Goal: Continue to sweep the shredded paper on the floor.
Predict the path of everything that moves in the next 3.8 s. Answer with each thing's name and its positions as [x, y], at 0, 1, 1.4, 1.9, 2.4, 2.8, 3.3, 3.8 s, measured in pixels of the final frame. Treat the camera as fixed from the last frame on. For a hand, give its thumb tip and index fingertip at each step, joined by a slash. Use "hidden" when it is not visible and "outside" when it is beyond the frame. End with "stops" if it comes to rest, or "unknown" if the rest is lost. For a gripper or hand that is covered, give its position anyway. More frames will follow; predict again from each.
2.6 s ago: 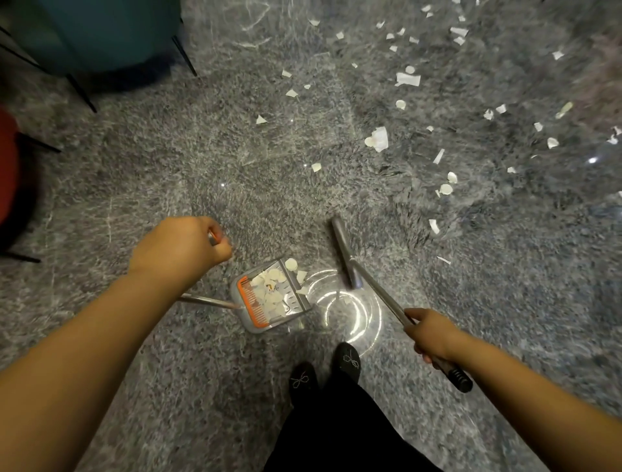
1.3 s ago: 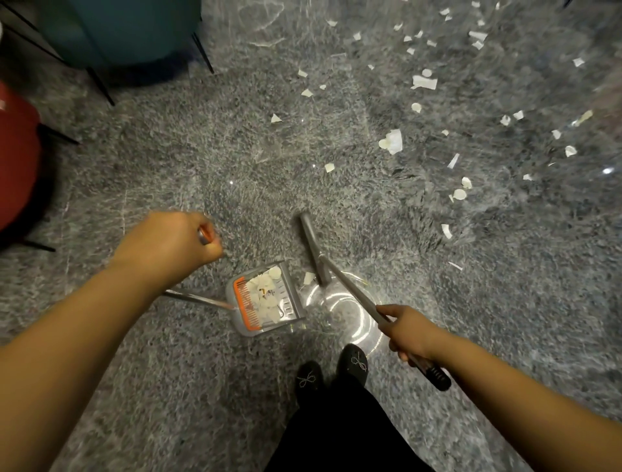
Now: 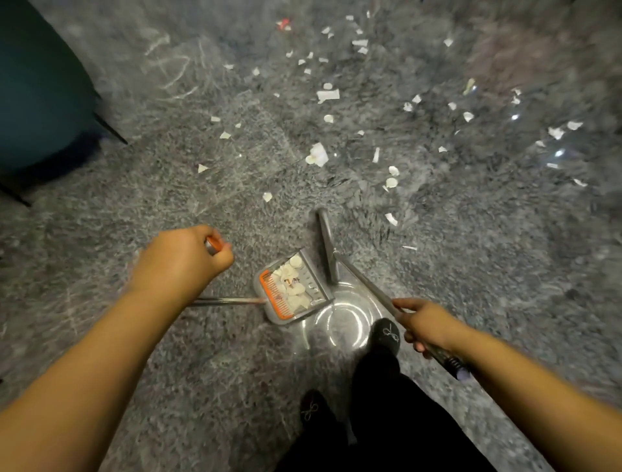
gray long-handled dustpan with orange comb: [292, 287] [446, 159] [439, 150] [425, 134] [429, 84] [433, 71] [421, 64] [415, 39]
gray broom with metal handle: [333, 252] [486, 168] [441, 166] [447, 136] [471, 97] [457, 85] [427, 81] [437, 44]
left hand: [227, 247]/[218, 251] [429, 107]/[420, 108] [423, 102]/[414, 105] [399, 79]/[391, 84] [417, 43]/[412, 44] [422, 23]/[414, 27] [407, 19]/[398, 23] outside
right hand: [396, 313]/[385, 301] [529, 209]/[515, 211] [493, 208]/[476, 208] [483, 183]/[473, 180] [504, 131]/[492, 133] [491, 110]/[481, 119] [477, 105]/[465, 114] [472, 73]/[462, 79]

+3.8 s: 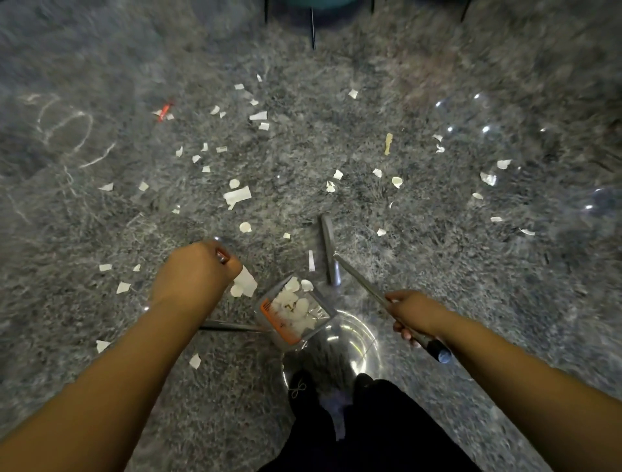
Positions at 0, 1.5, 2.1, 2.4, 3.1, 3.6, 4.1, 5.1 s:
gray long-handled dustpan with orange comb: [294, 310] [336, 216] [421, 160] [429, 150] [422, 153] [483, 139] [611, 133] outside
gray broom with metal handle: [333, 254] [374, 195] [476, 157] [481, 152] [432, 162] [509, 147] outside outside
left hand: [233, 258]/[229, 263] [284, 175]/[279, 183] [404, 111]/[394, 114] [411, 97]/[400, 100] [406, 100]/[398, 104] [462, 97]/[453, 98] [599, 84]/[582, 88] outside/[611, 64]
right hand: [391, 308]/[379, 304] [426, 248]/[413, 247] [521, 197]/[510, 201] [518, 185]/[508, 193] [497, 197]/[478, 198] [550, 202]/[541, 194] outside outside

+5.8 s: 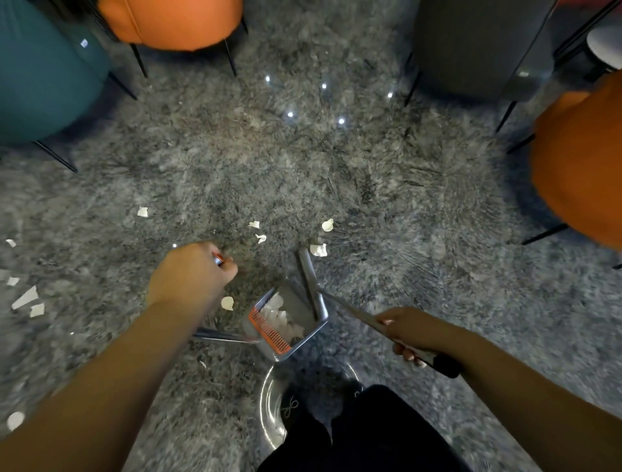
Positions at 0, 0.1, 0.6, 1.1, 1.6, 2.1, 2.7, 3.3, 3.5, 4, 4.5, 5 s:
gray long-handled dustpan with orange comb: [284, 321] [273, 311] [260, 260] [260, 242] [247, 265] [217, 299] [208, 307] [209, 223] [203, 205] [200, 198] [195, 225] [154, 332]
gray broom with metal handle: [316, 287] [321, 268] [346, 185] [333, 181] [282, 240] [237, 287] [240, 285] [230, 168] [230, 152] [223, 185] [199, 215] [188, 247]
left hand: [227, 257]/[220, 262] [216, 255]/[209, 261] [206, 216]/[197, 221] [215, 206]/[205, 212] [193, 248]/[182, 249] [170, 281]/[162, 283] [160, 277]/[152, 282] [153, 213]/[148, 222] [162, 188]/[155, 197] [153, 186]/[145, 195] [136, 228]/[130, 236] [50, 361]/[43, 374]
right hand: [384, 324]/[369, 326] [387, 307]/[372, 305] [399, 206]/[387, 210] [378, 192]/[373, 200] [337, 254]/[326, 264] [309, 298]/[304, 297] [308, 302]/[301, 301] [291, 179]/[285, 181] [282, 160]/[282, 165] [284, 179]/[283, 187] [272, 192]/[264, 202] [252, 229]/[251, 233]

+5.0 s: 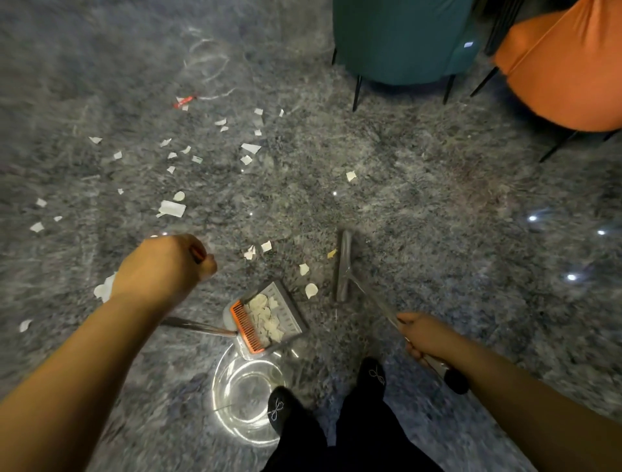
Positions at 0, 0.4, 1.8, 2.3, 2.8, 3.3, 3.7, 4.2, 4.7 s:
gray long-handled dustpan with orange comb: [264, 317] [223, 322] [260, 227] [258, 218] [244, 235] [159, 270] [104, 282] [82, 280] [65, 293]
gray broom with metal handle: [347, 270] [297, 290] [356, 187] [297, 215] [264, 227] [238, 216] [225, 222] [158, 251] [123, 271]
small wooden spoon: [332, 253] [332, 253] [332, 253] [294, 268] [264, 284] [206, 303] [186, 310] [194, 304] [187, 313]
left hand: [214, 261]/[204, 263] [200, 252]/[187, 260] [243, 170]/[233, 176] [229, 180]/[220, 184] [195, 208]/[188, 210] [71, 243]/[59, 246] [35, 252]/[27, 256] [46, 223]/[38, 229] [22, 245]/[13, 248]
right hand: [399, 324]/[394, 320] [349, 336]/[340, 333] [403, 222]/[400, 224] [351, 251]/[342, 256] [331, 250]/[322, 251] [296, 243]/[293, 239] [267, 250]/[270, 253] [216, 269]/[210, 275] [190, 280]/[189, 280]

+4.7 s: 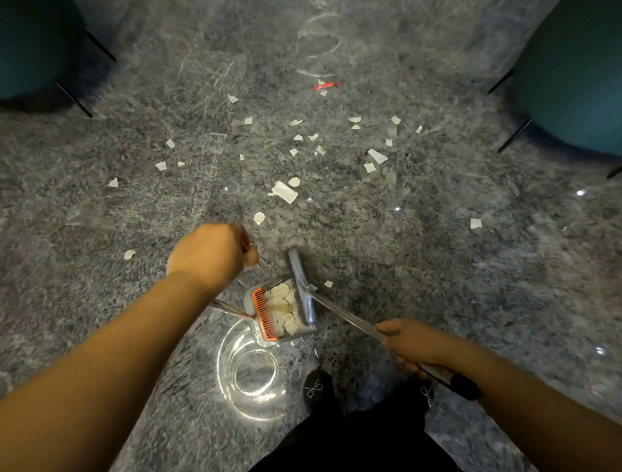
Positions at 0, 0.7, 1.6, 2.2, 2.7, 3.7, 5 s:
gray long-handled dustpan with orange comb: [278, 311] [276, 311] [269, 370] [266, 417] [228, 410] [204, 388] [86, 340]
gray broom with metal handle: [306, 289] [314, 278] [342, 317] [305, 368] [295, 328] [252, 333] [174, 268]
small wooden spoon: [280, 308] [273, 309] [266, 377] [266, 437] [216, 427] [187, 401] [38, 346]
left hand: [253, 246]/[243, 245] [252, 256]/[242, 254] [226, 318]/[218, 318] [222, 358]/[213, 355] [167, 352]/[156, 351] [154, 344]/[144, 345] [10, 299]/[2, 305]
right hand: [386, 336]/[371, 327] [371, 325]/[361, 318] [410, 372]/[395, 367] [370, 438]/[352, 426] [358, 401]/[352, 382] [338, 385]/[326, 373] [230, 332]/[233, 319]

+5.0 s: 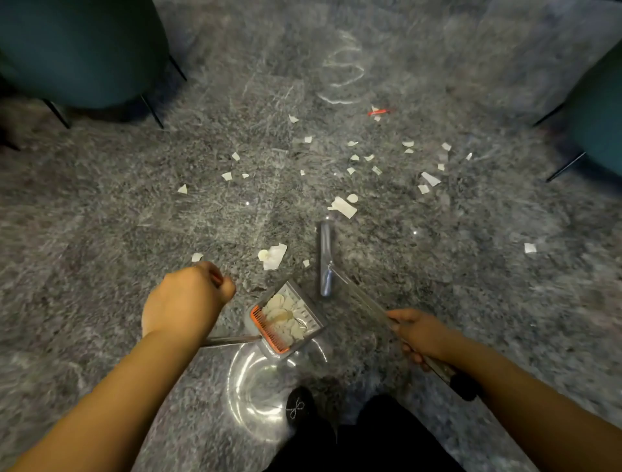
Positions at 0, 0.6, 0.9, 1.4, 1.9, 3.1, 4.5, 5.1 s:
gray long-handled dustpan with orange comb: [286, 318] [220, 241] [220, 220] [204, 215] [164, 221] [72, 198] [27, 88] [93, 61]
gray broom with metal handle: [328, 264] [308, 216] [286, 206] [222, 221] [185, 186] [165, 186] [101, 100] [161, 89]
small wooden spoon: [280, 316] [216, 239] [217, 219] hidden hidden hidden hidden hidden
large white paper scrap: [275, 257] [275, 257] [275, 257] [243, 243] [167, 210] [77, 189] [32, 83] [96, 56]
left hand: [229, 277]/[220, 282] [180, 196]/[170, 197] [186, 174]/[178, 175] [181, 170]/[171, 171] [95, 194]/[89, 197] [4, 178]/[1, 181] outside [45, 42]/[39, 39]
right hand: [393, 323]/[384, 313] [359, 247]/[351, 247] [335, 232]/[325, 235] [291, 236]/[285, 237] [256, 214]/[251, 212] [205, 208]/[201, 211] [135, 121]/[128, 122] [190, 110]/[187, 111]

